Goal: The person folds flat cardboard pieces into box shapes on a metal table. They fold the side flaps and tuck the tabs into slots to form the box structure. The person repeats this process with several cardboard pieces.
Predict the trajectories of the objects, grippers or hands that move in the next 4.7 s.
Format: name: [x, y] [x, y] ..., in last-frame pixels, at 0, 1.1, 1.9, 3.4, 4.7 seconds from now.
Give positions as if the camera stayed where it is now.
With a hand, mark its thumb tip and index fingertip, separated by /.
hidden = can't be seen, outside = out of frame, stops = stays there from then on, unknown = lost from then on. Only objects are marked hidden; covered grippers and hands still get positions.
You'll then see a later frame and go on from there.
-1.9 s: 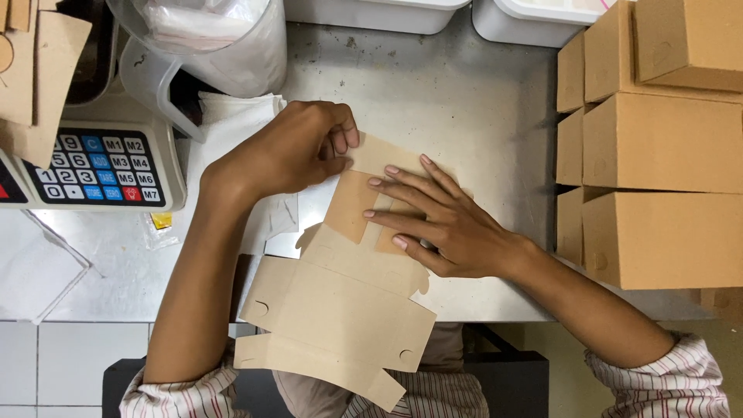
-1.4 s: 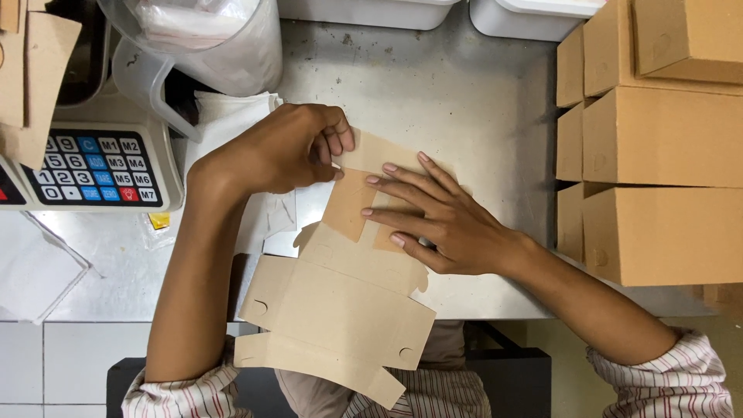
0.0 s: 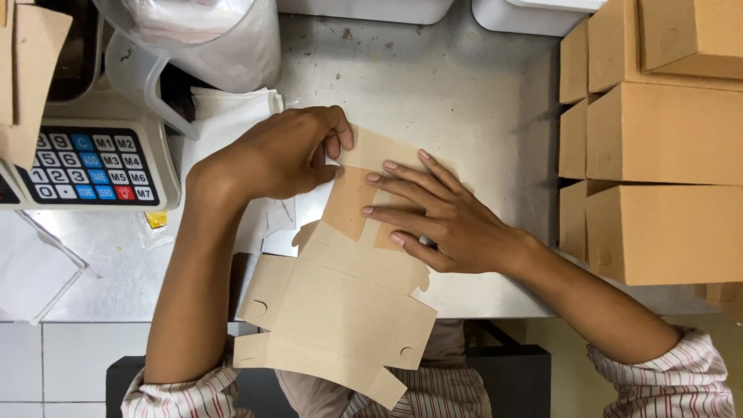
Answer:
flat brown cardboard box blank: [354, 271] [354, 270] [354, 271] [354, 271] [406, 203]
left hand: [330, 171]/[341, 153] [313, 205]/[343, 162] [323, 171]/[343, 153] [316, 211]/[344, 164] [293, 146]/[297, 112]
right hand: [392, 233]/[364, 212] [392, 233]/[364, 212] [392, 234]/[364, 212] [392, 235]/[364, 212] [480, 161]/[532, 161]

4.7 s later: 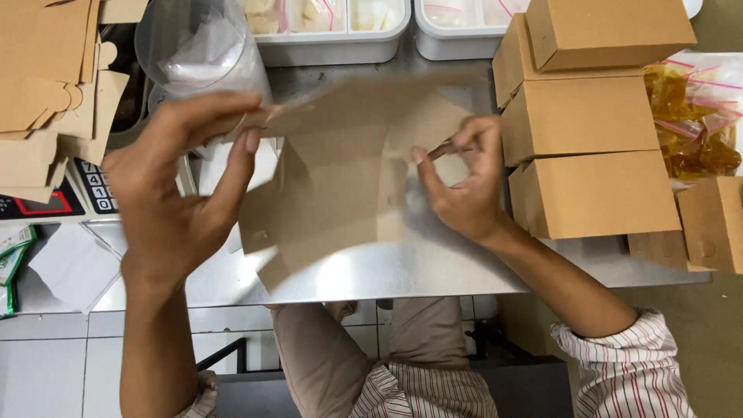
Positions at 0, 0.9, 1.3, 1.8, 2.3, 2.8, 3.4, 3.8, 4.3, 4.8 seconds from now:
flat brown cardboard box blank: [348, 174] [339, 195] [336, 193] stops
left hand: [253, 126]/[249, 101] [266, 269]/[283, 252] [397, 293]/[379, 256] [391, 273]/[374, 254] [401, 277]/[370, 248] stops
right hand: [420, 151]/[455, 144] [378, 232]/[354, 227] [370, 232]/[353, 212] [378, 223]/[358, 206] [372, 250]/[353, 208] [380, 220]/[356, 198] [375, 267]/[351, 203] [375, 244]/[353, 202] [379, 219]/[357, 196] [372, 252]/[352, 202]

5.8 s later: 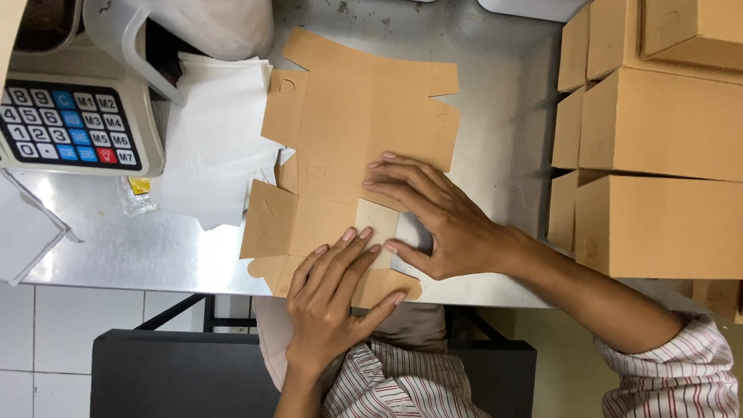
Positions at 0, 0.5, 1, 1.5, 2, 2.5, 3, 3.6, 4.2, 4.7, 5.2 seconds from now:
flat brown cardboard box blank: [345, 166] [349, 174] [374, 171] [374, 176] [368, 174] stops
left hand: [406, 284]/[378, 248] [291, 267]/[242, 261] [351, 278]/[324, 258] [321, 270]/[327, 247] [325, 200]/[314, 199] [322, 230]/[316, 205] [314, 260]/[318, 216] [320, 209]/[306, 199] [315, 245]/[312, 212] [314, 263]/[311, 218] [323, 221]/[309, 206]
right hand: [384, 243]/[365, 190] [386, 258]/[365, 195] [402, 261]/[368, 204] [425, 258]/[359, 233] [422, 258]/[356, 231] stops

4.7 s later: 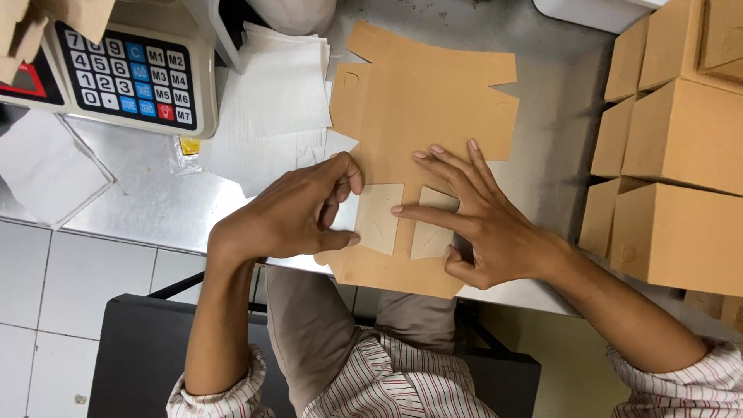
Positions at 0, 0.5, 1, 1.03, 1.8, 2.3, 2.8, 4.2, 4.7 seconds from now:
left hand: [350, 243]/[354, 199] [363, 204]/[352, 187] [354, 226]/[353, 195] [354, 227]/[353, 196] [367, 200]/[353, 187] [366, 203]/[359, 180] [356, 231]/[357, 193] [363, 229]/[358, 194] [360, 243]/[358, 198]

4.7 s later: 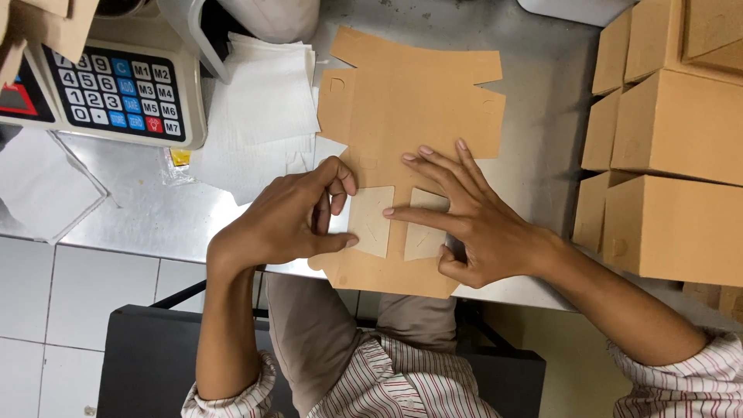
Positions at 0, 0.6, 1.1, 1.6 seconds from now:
left hand: [351, 246]/[348, 202] [355, 198]/[347, 190] [354, 230]/[355, 197] [339, 252]/[381, 188]

